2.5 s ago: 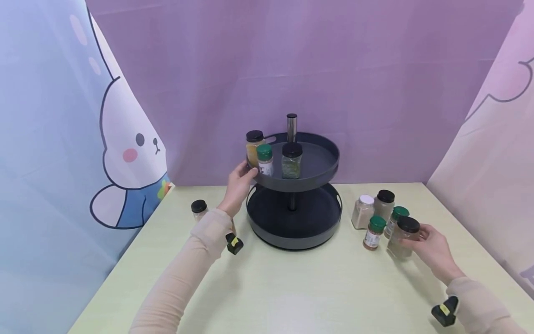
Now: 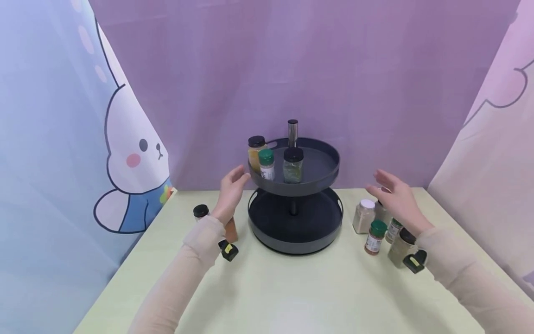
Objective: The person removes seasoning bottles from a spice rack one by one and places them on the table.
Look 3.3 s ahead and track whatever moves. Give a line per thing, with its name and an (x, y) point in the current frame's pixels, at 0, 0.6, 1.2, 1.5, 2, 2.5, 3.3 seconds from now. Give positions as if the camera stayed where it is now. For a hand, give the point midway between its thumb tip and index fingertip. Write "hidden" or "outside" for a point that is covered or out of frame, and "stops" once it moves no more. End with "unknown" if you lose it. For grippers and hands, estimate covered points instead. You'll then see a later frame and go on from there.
left hand: (244, 169) (242, 173) (240, 177) (238, 175) (234, 160) (245, 147) unknown
right hand: (373, 176) (348, 158) (338, 154) stops

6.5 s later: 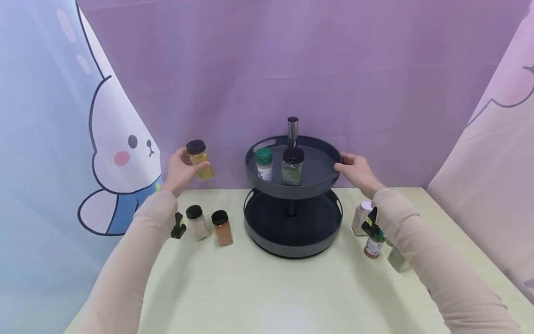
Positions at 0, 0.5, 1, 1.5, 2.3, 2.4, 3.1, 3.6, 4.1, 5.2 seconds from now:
black-lidded jar of yellow spice: (200, 161) (187, 173) (178, 184) (174, 196) (174, 210) (175, 212) (178, 220) stops
left hand: (201, 156) (184, 168) (172, 178) (169, 190) (169, 205) (170, 207) (171, 216) (170, 218) (171, 219) (168, 207)

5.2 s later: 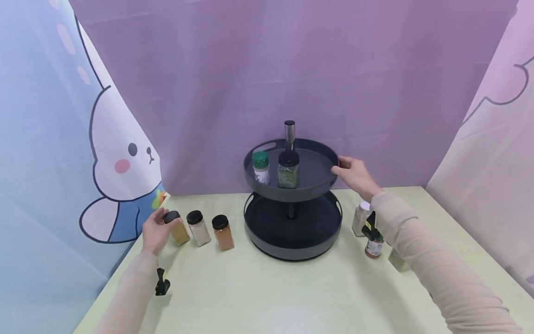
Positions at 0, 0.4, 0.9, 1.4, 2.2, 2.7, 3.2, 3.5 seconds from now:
left hand: (168, 212) (167, 200) (176, 189) (197, 176) (236, 164) (257, 163) (265, 165) (266, 165)

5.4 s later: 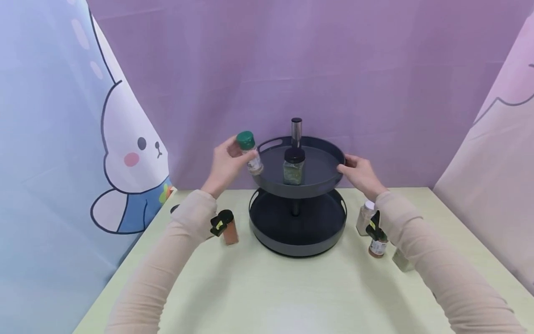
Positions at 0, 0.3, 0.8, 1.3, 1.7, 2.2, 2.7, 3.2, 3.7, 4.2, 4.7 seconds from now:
green-capped bottle of pale seasoning: (250, 153) (237, 158) (215, 171) (196, 190) (187, 202) (178, 213) (173, 224) (174, 233) (174, 238) stops
left hand: (252, 144) (239, 149) (216, 162) (197, 180) (187, 193) (176, 203) (172, 215) (171, 225) (171, 231) stops

